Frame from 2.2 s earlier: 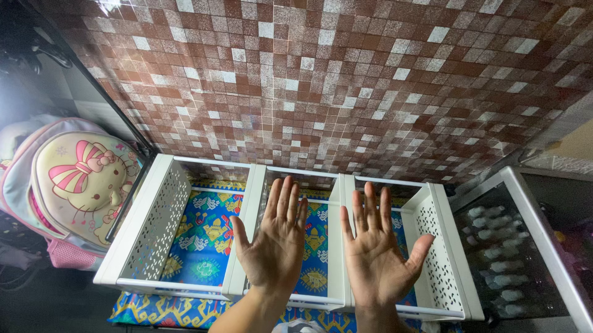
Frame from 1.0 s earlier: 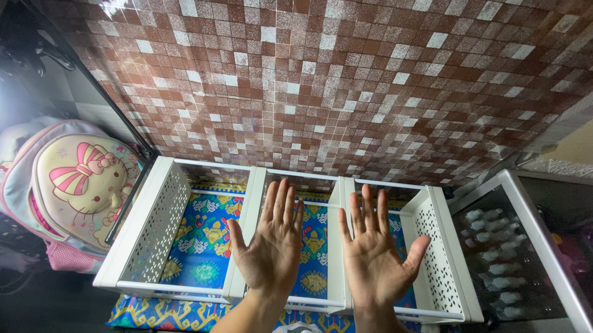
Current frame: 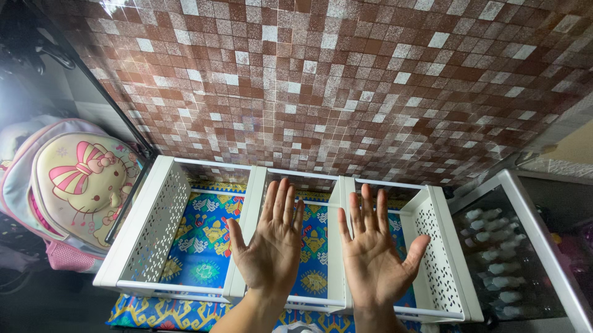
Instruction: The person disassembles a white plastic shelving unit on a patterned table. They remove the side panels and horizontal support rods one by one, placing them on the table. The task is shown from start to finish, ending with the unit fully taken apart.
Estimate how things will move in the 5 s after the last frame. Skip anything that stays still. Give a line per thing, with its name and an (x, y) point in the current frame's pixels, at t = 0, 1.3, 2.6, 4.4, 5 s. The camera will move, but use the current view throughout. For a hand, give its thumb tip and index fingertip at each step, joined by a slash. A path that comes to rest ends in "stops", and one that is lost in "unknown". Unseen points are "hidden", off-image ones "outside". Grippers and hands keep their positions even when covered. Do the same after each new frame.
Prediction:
white plastic shelving unit: (289, 244) (289, 244) (294, 249) (285, 240) (293, 232)
white perforated base tray: (438, 254) (438, 254) (438, 260) (422, 246) (431, 243)
black caster wheel: (448, 193) (448, 193) (450, 207) (437, 194) (445, 187)
left hand: (225, 215)/(277, 181) (298, 284)/(300, 270) (148, 212)/(141, 219) (230, 244)/(235, 231) outside/(348, 327)
right hand: (430, 237)/(379, 192) (318, 278)/(313, 278) (439, 239)/(461, 235) (421, 239)/(442, 231) (439, 277)/(448, 271)

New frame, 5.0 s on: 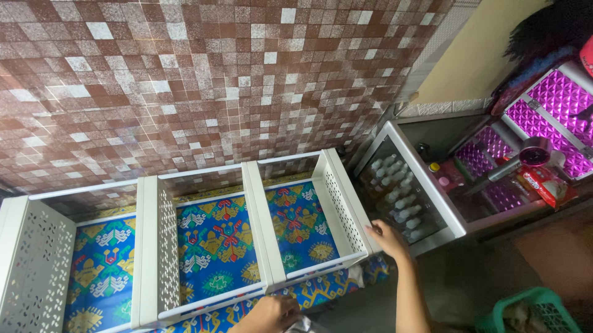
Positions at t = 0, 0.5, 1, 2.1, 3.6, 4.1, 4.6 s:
white plastic shelving unit: (208, 237) (216, 241) (218, 240) (216, 245) (231, 234) (230, 235) (221, 240)
black caster wheel: (341, 150) (346, 153) (347, 153) (348, 155) (358, 152) (358, 153) (348, 155)
left hand: (299, 313)/(295, 306) (269, 290)/(264, 276) (271, 290)/(264, 272) (300, 289)/(297, 276) (363, 263)/(362, 259) (364, 265)/(360, 259) (321, 171)/(314, 160)
right hand: (367, 230)/(375, 222) (361, 238)/(376, 225) (356, 235)/(373, 216) (344, 267)/(345, 249) (368, 264)/(367, 228) (367, 265)/(366, 230) (341, 177)/(344, 160)

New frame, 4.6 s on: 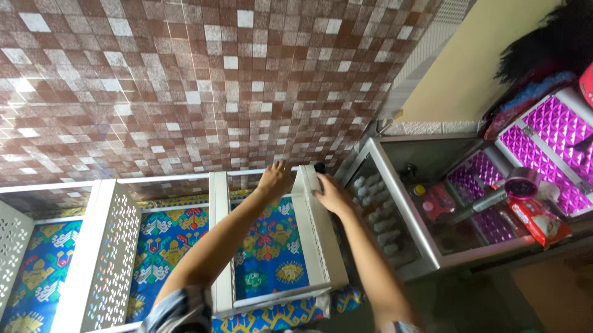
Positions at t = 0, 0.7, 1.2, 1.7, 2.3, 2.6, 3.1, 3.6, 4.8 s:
white plastic shelving unit: (174, 250) (174, 235) (174, 237) (177, 249) (175, 253) (176, 260) (173, 216) (176, 218) (168, 212)
white perforated base tray: (318, 229) (316, 234) (317, 237) (319, 236) (331, 218) (337, 212) (322, 184) (328, 198) (326, 198)
black caster wheel: hidden hidden hidden hidden hidden hidden (342, 141) (343, 154) hidden
left hand: (295, 183)/(289, 170) (297, 172)/(299, 162) (300, 171)/(300, 163) (218, 275)/(210, 239) (141, 292)/(116, 310) (128, 228)/(100, 250) (181, 163)/(164, 154) (344, 219)/(334, 211) (314, 150)/(312, 143)
right hand: (313, 191)/(319, 173) (299, 176)/(304, 162) (301, 176)/(306, 163) (375, 282)/(374, 268) (338, 278)/(357, 263) (353, 240)/(372, 219) (330, 177)/(342, 161) (333, 195)/(338, 173) (319, 157)/(325, 140)

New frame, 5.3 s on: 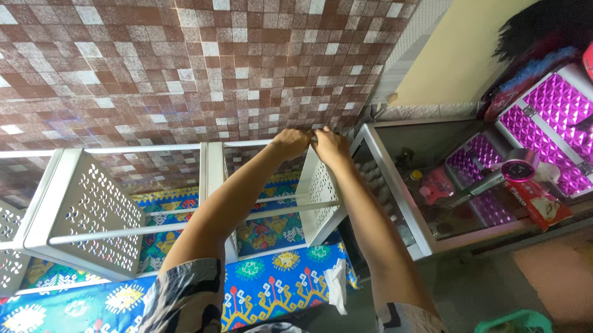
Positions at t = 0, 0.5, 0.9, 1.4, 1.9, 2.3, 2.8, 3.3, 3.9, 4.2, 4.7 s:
left hand: (307, 140)/(309, 133) (306, 142)/(312, 131) (306, 271)/(307, 265) (310, 245)/(310, 237) (310, 244)/(312, 239) (311, 246)/(311, 239) (296, 207)/(290, 198) (293, 204)/(295, 194) (300, 198)/(298, 195) (301, 200)/(298, 196) (302, 270)/(307, 256)
right hand: (315, 141)/(317, 133) (318, 140)/(316, 128) (392, 208)/(390, 206) (310, 237)/(324, 228) (311, 237)/(323, 230) (313, 237)/(325, 231) (319, 242)/(328, 226) (332, 189)/(334, 178) (332, 169)/(326, 157) (332, 162)/(324, 149) (360, 131)/(356, 124)

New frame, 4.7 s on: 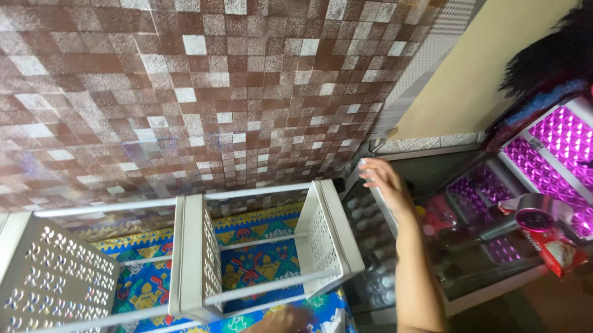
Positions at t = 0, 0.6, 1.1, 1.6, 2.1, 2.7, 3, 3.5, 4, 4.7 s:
white plastic shelving unit: (144, 264) (147, 254) (135, 277) (149, 271) stops
white perforated base tray: (326, 239) (329, 232) (328, 250) (336, 246) (371, 271) (352, 321) (312, 327) outside outside outside
black caster wheel: (338, 185) (341, 188) (344, 190) (352, 188) (359, 214) (369, 249) (374, 267) (383, 313) outside (326, 279)
left hand: (302, 324)/(308, 304) (313, 179)/(313, 168) (325, 223)/(317, 199) (345, 266)/(349, 255) (350, 292)/(359, 279) outside outside/(298, 325) outside outside (286, 298)/(288, 286)
right hand: (367, 172)/(362, 161) (321, 182)/(324, 175) (335, 241)/(336, 200) (355, 259)/(350, 221) (409, 279)/(428, 254) outside outside/(383, 311) outside outside/(347, 318) (341, 288)/(345, 272)

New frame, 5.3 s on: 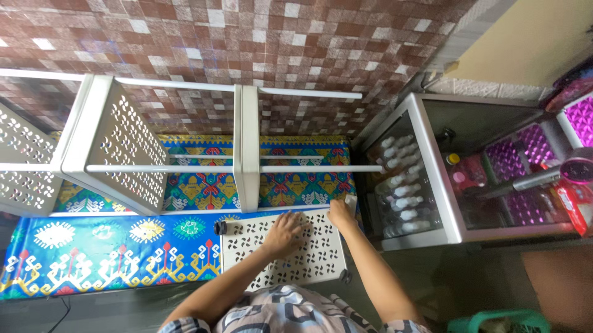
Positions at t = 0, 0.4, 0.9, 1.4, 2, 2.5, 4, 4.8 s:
white perforated base tray: (283, 250) (283, 248) (282, 245) (288, 251) (285, 247) (289, 246) (272, 246) (261, 246)
black caster wheel: (337, 205) (336, 209) (349, 201) hidden hidden hidden hidden hidden
black caster wheel: (221, 228) (221, 228) (221, 228) (221, 228) (228, 218) (226, 221) (213, 201) (309, 182)
left hand: (305, 240)/(309, 221) (304, 242)/(309, 221) (304, 239)/(308, 220) (279, 254)/(279, 231) (234, 223)/(227, 213) (235, 224)/(228, 214) (223, 228)/(218, 214) (213, 220)/(207, 211)
right hand: (327, 211)/(331, 206) (326, 211)/(328, 208) (340, 199)/(344, 194) (303, 169)/(302, 163) (252, 250)/(248, 228) (234, 233)/(230, 213) (198, 206)/(204, 201) (306, 182)/(313, 171)

